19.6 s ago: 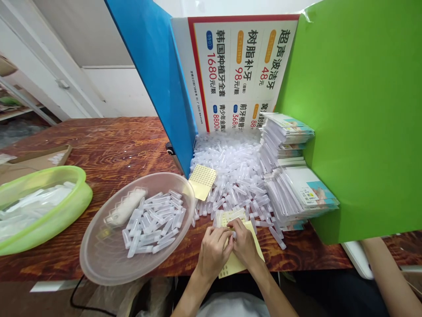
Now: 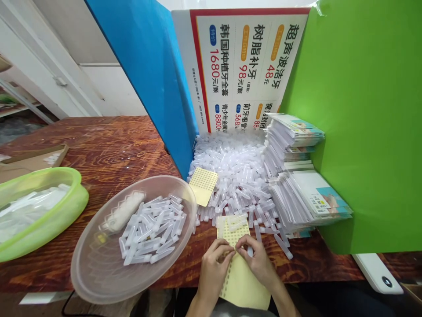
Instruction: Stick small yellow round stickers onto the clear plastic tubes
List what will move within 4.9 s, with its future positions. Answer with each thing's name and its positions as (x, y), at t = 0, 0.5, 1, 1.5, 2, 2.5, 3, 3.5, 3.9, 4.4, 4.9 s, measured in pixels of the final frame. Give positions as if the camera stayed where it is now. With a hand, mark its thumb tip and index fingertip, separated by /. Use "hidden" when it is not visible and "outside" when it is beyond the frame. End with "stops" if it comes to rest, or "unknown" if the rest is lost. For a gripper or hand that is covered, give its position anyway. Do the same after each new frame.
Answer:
clear plastic tube: (250, 251) (248, 254) (248, 254) (248, 254) (248, 252) (247, 239) (242, 244) stops
left hand: (233, 251)/(236, 253) (232, 251)/(234, 254) (229, 251)/(230, 255) (230, 249)/(232, 253) (231, 249)/(233, 253) (232, 245)/(231, 250) (236, 246)/(235, 253) stops
right hand: (237, 247)/(236, 251) (237, 248)/(234, 255) (237, 247)/(235, 254) (237, 252)/(235, 253) (237, 250)/(236, 253) (240, 244)/(238, 233) (234, 257)/(230, 250) (244, 249)/(244, 235) (249, 248)/(251, 238) (246, 246)/(248, 236) (243, 242)/(247, 234)

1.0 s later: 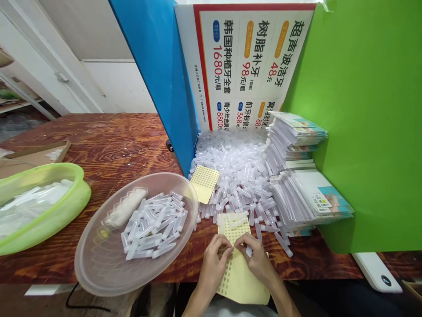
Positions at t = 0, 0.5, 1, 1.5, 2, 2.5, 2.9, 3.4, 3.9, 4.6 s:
clear plastic tube: (249, 251) (249, 251) (248, 249) (248, 236) (243, 241) stops
left hand: (230, 248)/(231, 251) (230, 246)/(232, 250) (231, 246)/(234, 249) (233, 242)/(232, 247) (237, 243)/(236, 250) (240, 243)/(239, 252) (240, 242)/(240, 250) stops
right hand: (237, 244)/(236, 251) (237, 248)/(236, 249) (238, 247)/(237, 250) (240, 241)/(239, 231) (235, 254)/(231, 246) (244, 246)/(244, 232) (250, 245)/(251, 235) (247, 243)/(249, 234) (244, 239)/(248, 232) (243, 231)/(243, 231)

